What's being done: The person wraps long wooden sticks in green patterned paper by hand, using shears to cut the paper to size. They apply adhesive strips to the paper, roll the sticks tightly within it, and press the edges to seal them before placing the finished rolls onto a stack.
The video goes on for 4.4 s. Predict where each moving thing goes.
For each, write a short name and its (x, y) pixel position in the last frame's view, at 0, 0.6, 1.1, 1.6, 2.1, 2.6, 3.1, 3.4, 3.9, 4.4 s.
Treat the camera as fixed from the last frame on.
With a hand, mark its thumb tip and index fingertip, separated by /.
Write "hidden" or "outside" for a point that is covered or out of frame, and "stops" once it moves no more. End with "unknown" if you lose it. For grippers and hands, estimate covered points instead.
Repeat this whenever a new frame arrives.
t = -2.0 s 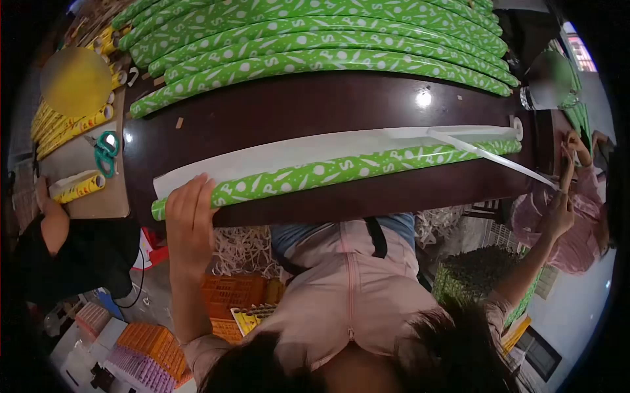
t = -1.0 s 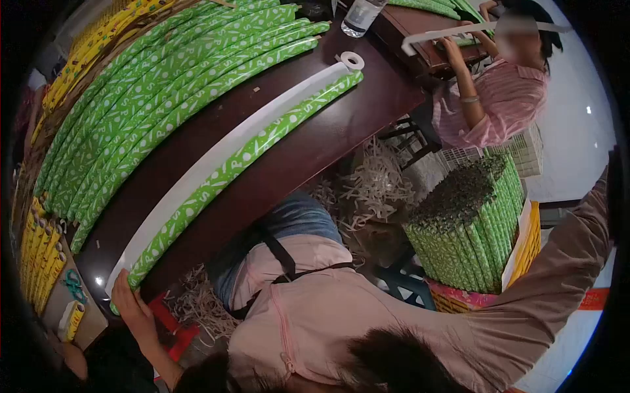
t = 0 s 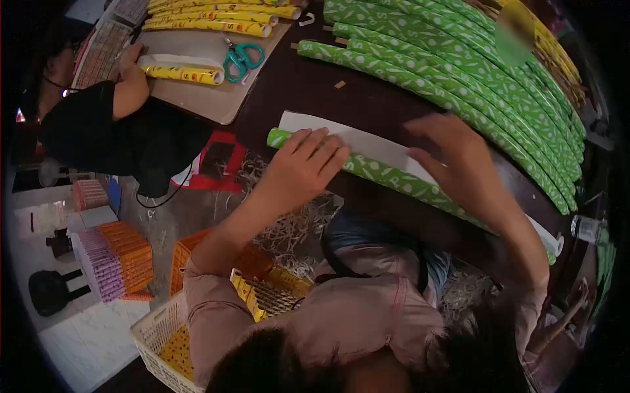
green patterned paper roll: (428, 191) (397, 174) (392, 171) (379, 167) (376, 166) (375, 167) (378, 168) (377, 166) stops
right hand: (416, 153)/(416, 126) (316, 118)/(319, 116) (308, 119)/(307, 114) (298, 109)/(285, 97) (301, 112)/(284, 94) (301, 121)/(287, 100) (310, 125)/(292, 103) (299, 106)/(280, 100) (288, 105)/(273, 95) (286, 110)/(271, 95)

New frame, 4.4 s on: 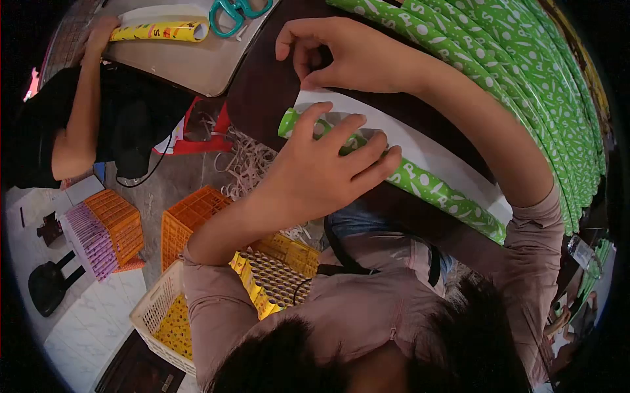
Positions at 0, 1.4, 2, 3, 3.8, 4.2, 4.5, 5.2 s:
green patterned paper roll: (429, 187) (437, 190) (445, 199) (485, 242) (523, 273) (523, 272) (523, 273) (508, 261)
left hand: (365, 166)/(391, 150) (366, 166)/(388, 151) (365, 168)/(391, 152) (333, 173)/(373, 137) (503, 263)/(510, 247) stops
right hand: (307, 84)/(286, 61) (360, 111)/(341, 97) (382, 113)/(358, 82) (508, 276)/(524, 263) (543, 279)/(547, 267) (542, 274)/(543, 269) (539, 278)/(543, 273) (541, 283)/(549, 274)

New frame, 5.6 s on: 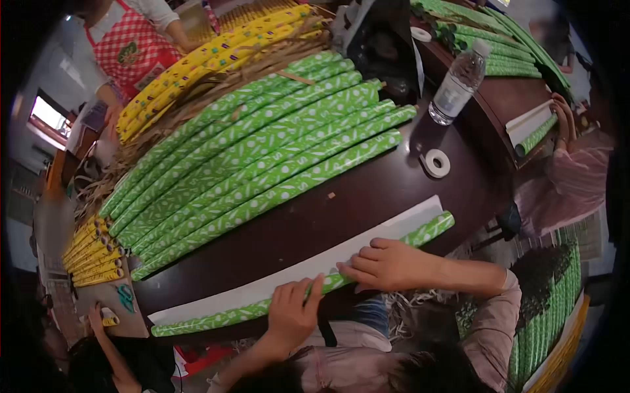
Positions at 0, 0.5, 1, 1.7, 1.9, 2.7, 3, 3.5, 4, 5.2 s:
green patterned paper roll: (333, 278) (283, 283) (261, 291) (271, 289) (275, 288) (268, 289) (243, 299) (236, 301) (238, 286) (211, 305)
long thin brown strip: hidden hidden hidden hidden hidden outside (230, 303) (245, 330) (238, 332) (203, 306)
left hand: (314, 295)/(321, 275) (224, 319)/(215, 301) (220, 317)/(215, 300) (220, 317)/(216, 301) (220, 316)/(215, 302) (220, 315)/(217, 298) (235, 323)/(214, 297) (218, 316)/(214, 295) (227, 316)/(218, 298) (184, 324)/(174, 309)
right hand: (366, 283)/(349, 266) (378, 258)/(368, 241) (179, 112)/(183, 109) outside outside (502, 351)/(478, 312) (234, 316)/(237, 311) (270, 332)/(247, 321) (173, 318)/(182, 312) (173, 300)/(177, 297)

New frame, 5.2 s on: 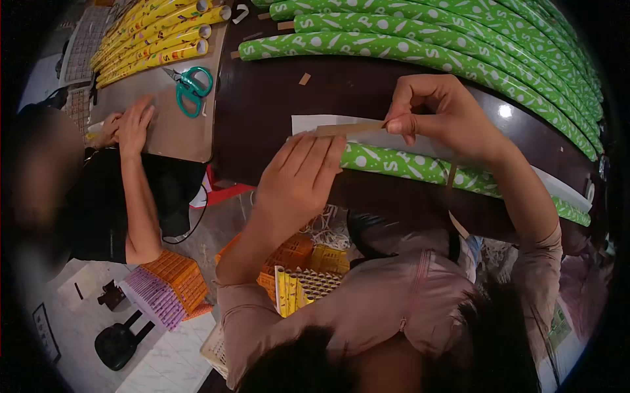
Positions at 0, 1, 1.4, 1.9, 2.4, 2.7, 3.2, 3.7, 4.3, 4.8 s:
green patterned paper roll: (438, 170) (408, 167) (407, 169) (404, 168) (407, 170) (407, 171) (413, 172) (429, 168) (458, 177) (460, 179)
long thin brown strip: (453, 173) (418, 168) (418, 170) (415, 172) (416, 176) (417, 176) (424, 176) (455, 153) (472, 153) (477, 153)
left hand: (333, 168)/(337, 138) (327, 162)/(335, 139) (327, 163)/(335, 140) (324, 163)/(334, 141) (325, 163)/(335, 141) (324, 164)/(336, 141) (324, 165)/(337, 141) (325, 161)/(337, 140) (315, 161)/(339, 138) (315, 159)/(336, 136)
right hand: (388, 130)/(400, 129) (342, 125)/(348, 121) (341, 126)/(347, 122) (344, 124)/(348, 123) (347, 128)/(348, 123) (346, 123)/(349, 121) (342, 127)/(355, 121) (480, 162)/(484, 166) (517, 169)/(523, 176) (512, 164)/(519, 168)

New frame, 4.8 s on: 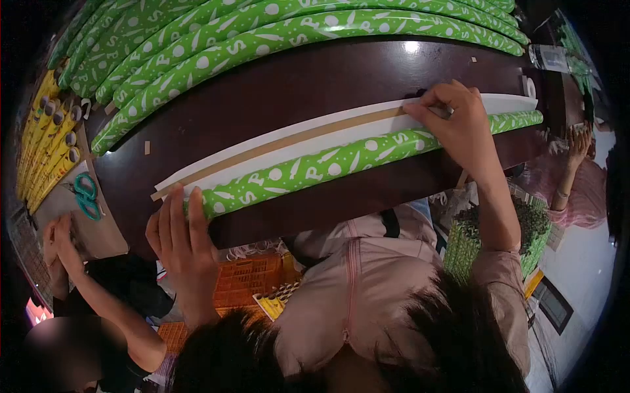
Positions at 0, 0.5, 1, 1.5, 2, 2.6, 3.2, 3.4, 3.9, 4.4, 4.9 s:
green patterned paper roll: (349, 156) (369, 148) (400, 143) (403, 142) (429, 129) (396, 137) (385, 138) (342, 140) (405, 136) (431, 157) (374, 167)
long thin brown strip: (349, 123) (352, 118) (352, 115) (355, 121) (387, 122) (380, 115) (372, 114) (353, 115) (356, 114) (358, 124) (358, 124)
left hand: (189, 218)/(191, 189) (210, 221)/(202, 182) (350, 174)/(370, 126) (357, 165)/(371, 126) (363, 155)/(364, 130) (292, 169)/(279, 152) (278, 172)/(267, 166) (224, 181)/(217, 177) (337, 170)/(335, 155) (337, 183)/(353, 153) (338, 183)/(349, 158)
right hand: (409, 108)/(422, 107) (410, 107)/(434, 110) (415, 108)/(430, 111) (427, 108)/(444, 112) (549, 137)/(549, 140) (531, 115)/(530, 112) (524, 112)/(527, 111) (523, 112)/(529, 111) (536, 113)/(541, 105) (454, 169)/(470, 146) (448, 157)/(457, 134)

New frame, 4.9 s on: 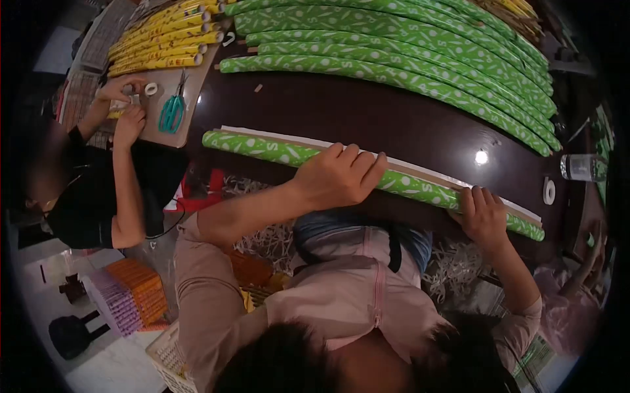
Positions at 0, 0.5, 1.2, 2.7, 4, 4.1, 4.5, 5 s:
green patterned paper roll: (394, 182) (407, 184) (411, 186) (375, 173) (403, 167) (397, 165) (391, 178) (432, 194)
long thin brown strip: (397, 168) (397, 168) (397, 183) (391, 163) (426, 148) (426, 154) (409, 176) hidden
left hand: (365, 174)/(379, 154) (365, 182)/(384, 152) (353, 182)/(376, 165) (374, 182)/(388, 163) (382, 193)/(383, 171) (376, 194)/(379, 173) (368, 175)/(377, 167) (416, 210)/(439, 170)
right hand: (454, 213)/(465, 190) (453, 196)/(449, 183) (450, 186)/(453, 170) (467, 175)/(467, 172) (490, 180)/(489, 173) (491, 188)/(490, 179) (461, 203)/(458, 181) (444, 215)/(443, 193)

